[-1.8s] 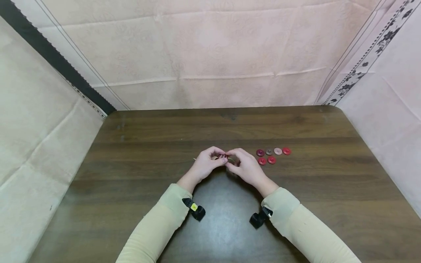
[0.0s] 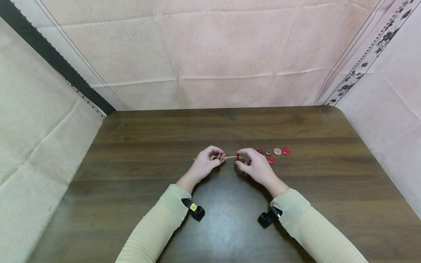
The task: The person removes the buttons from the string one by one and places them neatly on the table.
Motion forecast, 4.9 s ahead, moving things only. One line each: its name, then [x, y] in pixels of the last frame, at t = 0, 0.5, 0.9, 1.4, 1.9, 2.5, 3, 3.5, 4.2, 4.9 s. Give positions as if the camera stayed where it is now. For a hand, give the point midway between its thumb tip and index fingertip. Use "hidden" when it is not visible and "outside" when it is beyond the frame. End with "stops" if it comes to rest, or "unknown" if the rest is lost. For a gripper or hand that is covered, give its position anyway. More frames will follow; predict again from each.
dark maroon button: [237, 157] [238, 157] [243, 156] [249, 155] [255, 155] [261, 154] [270, 154] [274, 154] stops
right hand: [236, 158] [236, 159] [241, 158] [247, 157] [253, 156] [259, 156] [267, 155] [272, 155] stops

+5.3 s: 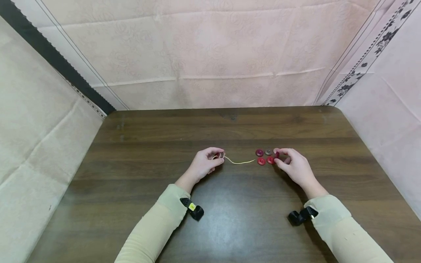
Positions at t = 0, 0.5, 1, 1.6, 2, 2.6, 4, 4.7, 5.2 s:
pale pink button: hidden hidden hidden hidden hidden hidden [225, 157] [232, 157] [239, 156]
right hand: [275, 156] [278, 157] [278, 160] [276, 158] [259, 158] [240, 156] [222, 160] [230, 158] [237, 157]

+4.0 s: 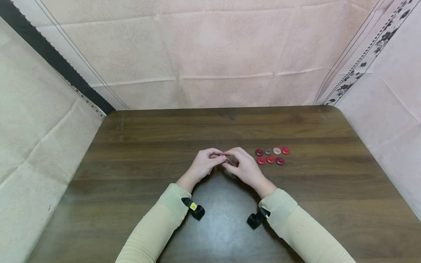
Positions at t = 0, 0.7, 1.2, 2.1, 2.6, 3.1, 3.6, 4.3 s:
pale pink button: [224, 156] [231, 157] [238, 155] [256, 153] [265, 153] [274, 153] [285, 155] [288, 157]
right hand: [222, 159] [230, 158] [237, 156] [255, 155] [263, 155] [272, 154] [282, 156] [285, 158]

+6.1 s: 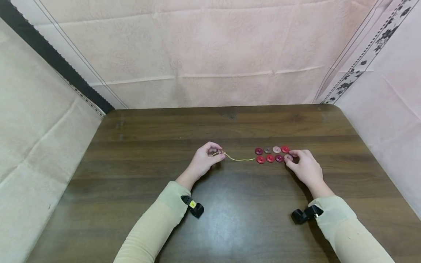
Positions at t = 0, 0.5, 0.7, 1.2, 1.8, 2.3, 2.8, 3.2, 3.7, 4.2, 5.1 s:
grey-brown button: hidden hidden hidden hidden hidden hidden hidden [225, 156] [233, 157] [243, 156] [265, 153]
right hand: [287, 157] [280, 152] [272, 152] [250, 155] [233, 158] [226, 158] [222, 160] [224, 160] [231, 158] [240, 157] [263, 154]

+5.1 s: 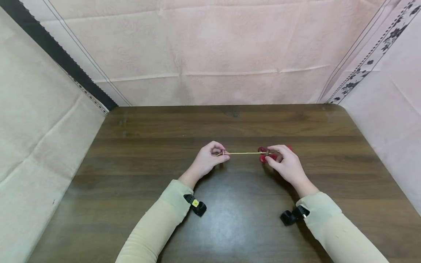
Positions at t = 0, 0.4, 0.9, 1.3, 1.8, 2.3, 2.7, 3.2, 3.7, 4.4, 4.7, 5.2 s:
yellow string with threaded buttons: [232, 153] [233, 159] stops
grey-brown button: [268, 153] [277, 154] [285, 156] [289, 160] [293, 164] stops
right hand: [266, 154] [275, 155] [284, 158] [288, 161] [291, 165] [291, 166] [292, 167] [292, 163] [273, 156] [250, 155] [240, 156] [230, 158]

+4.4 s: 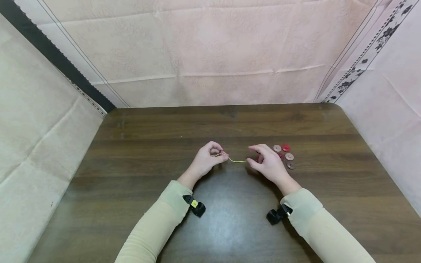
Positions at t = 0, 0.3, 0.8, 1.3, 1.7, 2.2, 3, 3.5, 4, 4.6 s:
yellow string with threaded buttons: [232, 161] [232, 161] [233, 161] [232, 162] [223, 157] [223, 156] [232, 154] stops
pale pink button: [223, 153] [223, 153] [223, 154] [225, 155] [226, 155] [226, 156] [240, 155] [249, 153] [253, 154] [257, 153]
right hand: [247, 154] [237, 156] [228, 158] [224, 159] [223, 159] [225, 158] [237, 155] [247, 154] [250, 154] [255, 154]

